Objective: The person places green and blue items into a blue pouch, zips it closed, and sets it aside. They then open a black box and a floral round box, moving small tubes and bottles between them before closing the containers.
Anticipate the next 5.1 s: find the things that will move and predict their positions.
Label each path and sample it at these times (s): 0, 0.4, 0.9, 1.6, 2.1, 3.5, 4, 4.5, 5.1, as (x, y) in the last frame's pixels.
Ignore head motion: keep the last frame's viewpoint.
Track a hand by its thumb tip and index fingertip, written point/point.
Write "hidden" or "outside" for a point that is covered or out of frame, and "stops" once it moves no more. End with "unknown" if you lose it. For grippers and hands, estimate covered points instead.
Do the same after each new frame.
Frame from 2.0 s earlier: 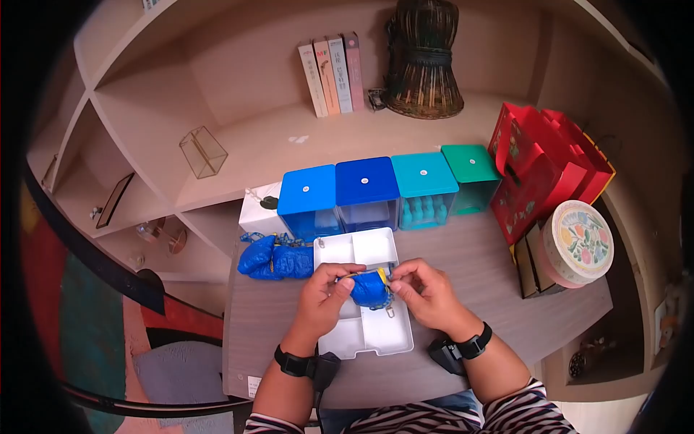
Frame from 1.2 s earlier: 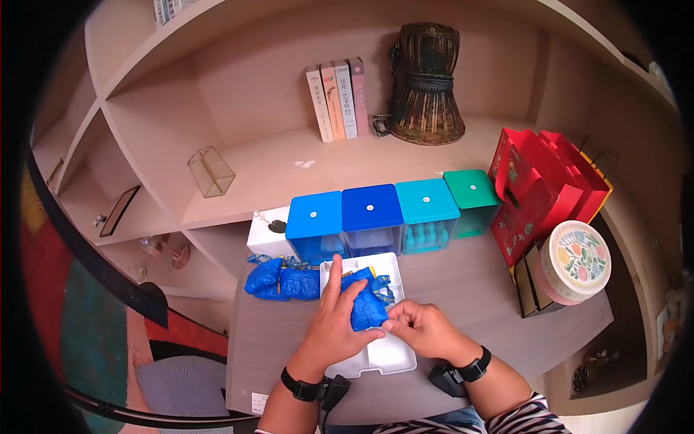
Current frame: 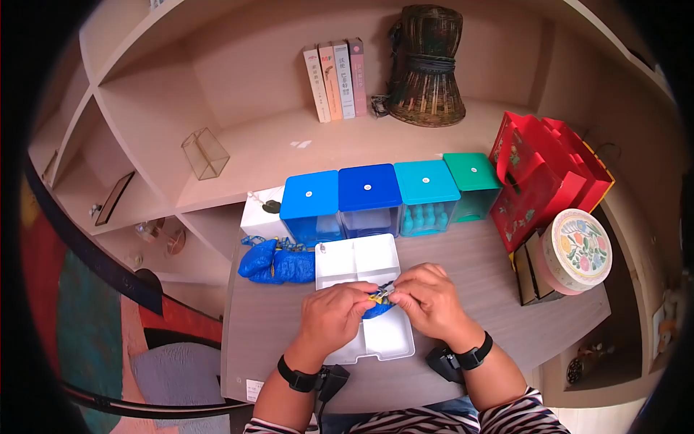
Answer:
small blue zip pouch with yellow trim: (377, 304) (355, 286) (371, 270) (361, 259) (371, 254) (305, 273) (258, 356) stops
small blue zip pouch with yellow trim: (256, 259) (256, 259) (256, 259) (256, 259) (256, 259) (256, 259) (256, 259) (264, 255) (239, 248)
left hand: (372, 302)/(364, 301) (327, 267)/(326, 272) (342, 267)/(347, 265) (346, 271)/(337, 249) (360, 289)/(341, 245) (289, 275)/(280, 249) (239, 355)/(236, 338) (274, 263)/(253, 240) (247, 257)/(238, 239)
right hand: (391, 299)/(397, 295) (401, 285)/(405, 273) (387, 292)/(394, 271) (392, 288)/(387, 266) (391, 289)/(390, 263) (406, 272)/(405, 268) stops

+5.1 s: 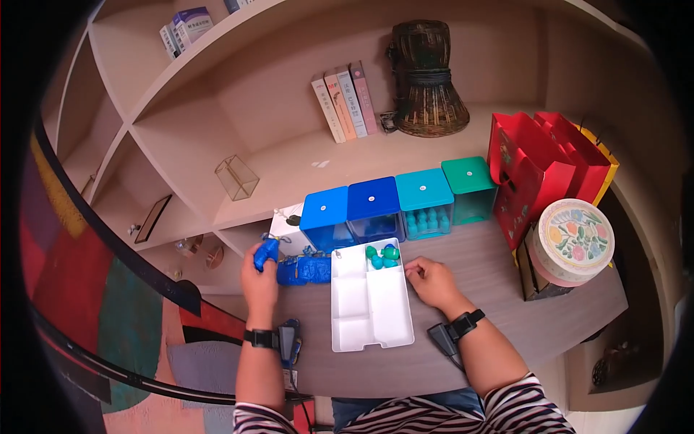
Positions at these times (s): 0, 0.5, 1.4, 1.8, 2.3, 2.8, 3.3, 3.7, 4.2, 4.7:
small blue zip pouch with yellow trim: (266, 254) (353, 278) (364, 285) (363, 284) (358, 278) (365, 271) (379, 257) (373, 266) (358, 284) (327, 288)
left hand: (271, 261)/(264, 247) (356, 289)/(362, 265) (368, 297)/(370, 272) (366, 293)/(368, 278) (350, 280)/(350, 271) (354, 275)/(352, 255) (360, 282)/(357, 258) (355, 281)/(350, 259) (346, 282)/(341, 256) (314, 282)/(304, 248)
right hand: (411, 272)/(409, 269) (392, 277)/(393, 267) (382, 292)/(386, 283) (391, 281)/(392, 277) (399, 278)/(401, 276) (386, 290)/(383, 271) (401, 270)/(400, 263) (402, 272)/(395, 260) (405, 269)/(403, 258) (410, 268)/(411, 266)

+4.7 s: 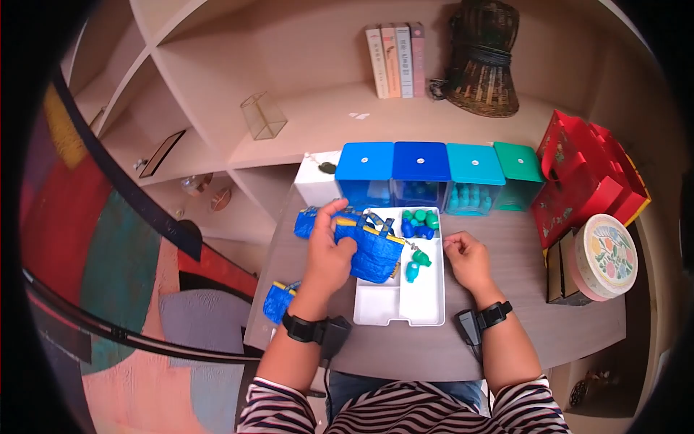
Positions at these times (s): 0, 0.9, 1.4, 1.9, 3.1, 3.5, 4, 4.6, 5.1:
small blue zip pouch with yellow trim: (370, 251) (300, 308) (302, 297) stops
small blue zip pouch with yellow trim: (342, 226) (342, 226) (342, 226) (343, 226) (414, 245) (412, 247) (407, 242) (406, 257) (412, 257)
left hand: (349, 242)/(343, 200) (300, 315)/(291, 291) (298, 289)/(284, 266) (330, 215)/(319, 227) (395, 244)/(392, 242) (395, 248)/(392, 244) (406, 258)/(385, 226) (403, 273)/(412, 235) (411, 271)/(419, 237)
right hand: (447, 243)/(448, 242) (445, 247)/(446, 245) (446, 248)/(447, 246) (446, 248)/(446, 247) (435, 253)/(441, 243) (432, 255)/(438, 242) (424, 264)/(432, 248) (429, 264)/(436, 258) (433, 264)/(435, 258)

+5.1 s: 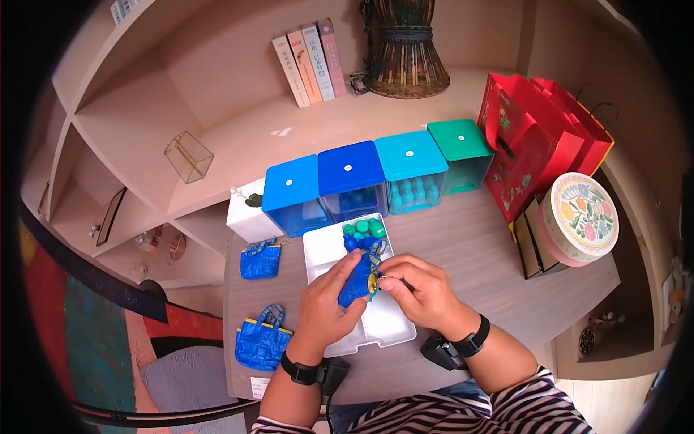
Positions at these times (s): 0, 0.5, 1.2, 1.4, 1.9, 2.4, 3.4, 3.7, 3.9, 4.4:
small blue zip pouch with yellow trim: (358, 281) (358, 289) (332, 280) (334, 274) (346, 261) (357, 256) (349, 261) (342, 264) (334, 270) (233, 328)
left hand: (363, 294)/(361, 257) (376, 296)/(359, 275) (334, 281)/(318, 262) (309, 261)/(310, 254) (333, 271)/(320, 244) (345, 277)/(332, 243) (318, 272)/(318, 248) (331, 270)/(308, 244) (323, 267)/(305, 245) (225, 313)/(226, 301)
right hand: (382, 284)/(383, 277) (379, 286)/(381, 279) (385, 262)/(391, 259) (378, 279)/(380, 262) (376, 275)/(379, 266) (384, 267)/(388, 258) (387, 270)/(386, 263) (404, 257)/(396, 257) (412, 243)/(409, 242) (407, 246)/(403, 245)

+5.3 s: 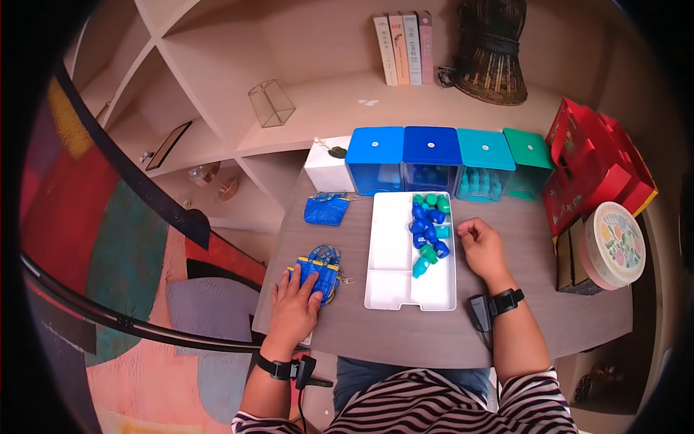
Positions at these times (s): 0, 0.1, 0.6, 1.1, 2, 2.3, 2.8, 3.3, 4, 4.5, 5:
small blue zip pouch with yellow trim: (318, 279) (318, 277) (312, 264) stops
small blue zip pouch with yellow trim: (325, 210) (325, 210) (325, 210) (337, 205) (422, 222) (425, 228) (423, 232) (424, 236) (421, 226) (401, 234) (420, 220)
left hand: (321, 297)/(313, 275) (325, 301)/(314, 273) (325, 265)/(309, 237) (347, 218)/(324, 200) (409, 234)/(413, 214) (413, 244)/(421, 225) (414, 247)/(424, 232) (422, 251)/(431, 237) (420, 246)/(420, 241) (373, 213)/(375, 213) (400, 220)/(397, 206)
right hand: (463, 231)/(462, 229) (463, 230)/(462, 229) (462, 232)/(460, 229) (463, 231)/(460, 227) (449, 238)/(463, 222) (440, 247)/(446, 234) (430, 256)/(442, 238) (432, 255)/(440, 244) (445, 242)/(452, 242) (452, 233)/(459, 228) (440, 241)/(447, 229)

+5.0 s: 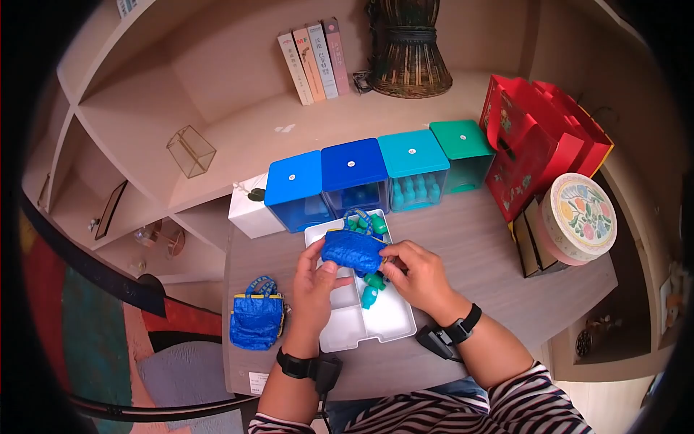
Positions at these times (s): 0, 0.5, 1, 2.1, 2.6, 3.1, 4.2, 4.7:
small blue zip pouch with yellow trim: (354, 251) (365, 248) (365, 241) (374, 258) (334, 267) (252, 323) (263, 296) (240, 302)
left hand: (330, 259)/(326, 241) (355, 277)/(337, 236) (352, 275)/(330, 235) (327, 266)/(320, 243) (326, 267)/(305, 237) (244, 318)/(226, 298) (280, 308)/(250, 284) (317, 283)/(309, 264)
right hand: (381, 267)/(384, 253) (388, 257)/(392, 253) (389, 255)/(393, 253) (399, 259)/(410, 251) (407, 249)/(407, 244) (413, 237)/(415, 231) (413, 243)/(414, 240) (408, 248)/(416, 249)

